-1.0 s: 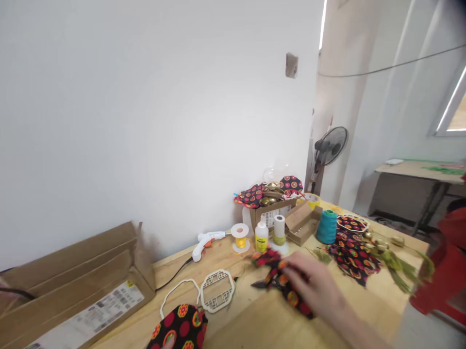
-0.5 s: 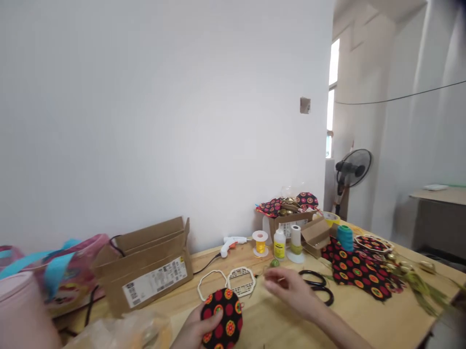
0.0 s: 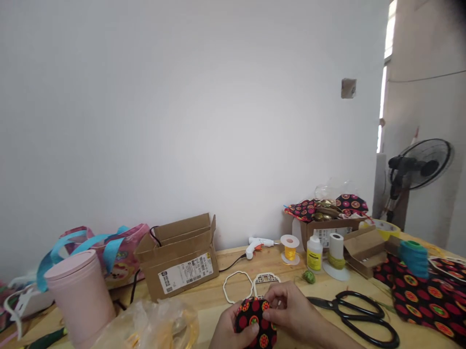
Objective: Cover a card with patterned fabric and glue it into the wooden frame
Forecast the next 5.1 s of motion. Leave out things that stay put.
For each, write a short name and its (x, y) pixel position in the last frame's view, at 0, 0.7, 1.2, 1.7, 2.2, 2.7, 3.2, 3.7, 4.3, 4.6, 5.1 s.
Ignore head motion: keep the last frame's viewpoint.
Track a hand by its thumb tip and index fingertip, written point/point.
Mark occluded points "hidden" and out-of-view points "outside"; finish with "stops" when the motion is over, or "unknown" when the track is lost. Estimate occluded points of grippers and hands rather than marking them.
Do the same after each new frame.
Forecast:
round patterned fabric piece: (256, 323) (258, 307) (261, 319) (263, 320) (264, 332) (264, 329) (253, 325) (266, 313) (267, 327) (267, 326) (272, 327)
left hand: (259, 324)/(258, 304) (243, 293)/(253, 285) unknown
right hand: (264, 313)/(263, 309) (269, 321)/(269, 319) (269, 306)/(266, 303) (268, 305)/(270, 311) (267, 307)/(264, 303) (271, 299)/(268, 304) (264, 337)/outside (277, 301)/(272, 275) (269, 309)/(272, 311) (268, 306)/(273, 309) (270, 298)/(271, 302)

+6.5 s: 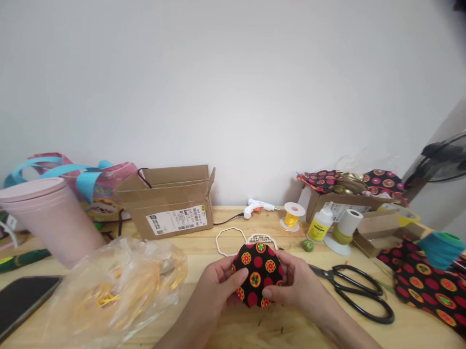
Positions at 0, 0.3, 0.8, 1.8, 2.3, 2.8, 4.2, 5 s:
round patterned fabric piece: (256, 275) (257, 275) (257, 277) (252, 286) (252, 280) (251, 281) (258, 290) (256, 290)
left hand: (250, 268)/(255, 254) (252, 272)/(255, 257) (245, 262)/(251, 252) (247, 263)/(250, 254) (252, 272)/(257, 258) (253, 271)/(255, 259) (264, 287)/(267, 271) (258, 285)/(247, 247)
right hand: (261, 295)/(256, 257) (263, 295)/(258, 256) (261, 297)/(256, 259) (258, 308)/(251, 270) (265, 271)/(255, 261) (260, 294)/(253, 268) (270, 266)/(262, 260) (295, 313)/(280, 298)

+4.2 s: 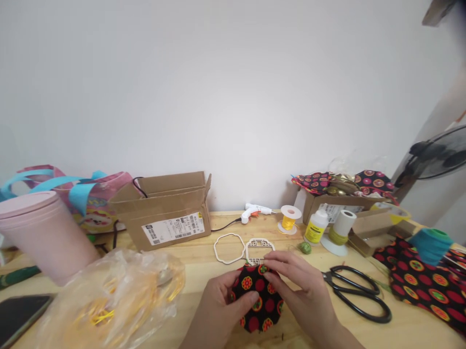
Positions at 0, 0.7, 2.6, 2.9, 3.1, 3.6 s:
round patterned fabric piece: (257, 297) (255, 297) (247, 290) hidden hidden hidden
glue bottle with yellow label: (316, 226) (316, 226) (316, 226) (316, 226) (316, 223) (322, 219)
left hand: (263, 293)/(265, 277) (257, 291)/(245, 252) unknown
right hand: (269, 271)/(260, 265) (294, 318)/(279, 303) (264, 298)/(262, 290) (327, 222)/(328, 211) (318, 223)/(325, 210) (319, 224)/(327, 208)

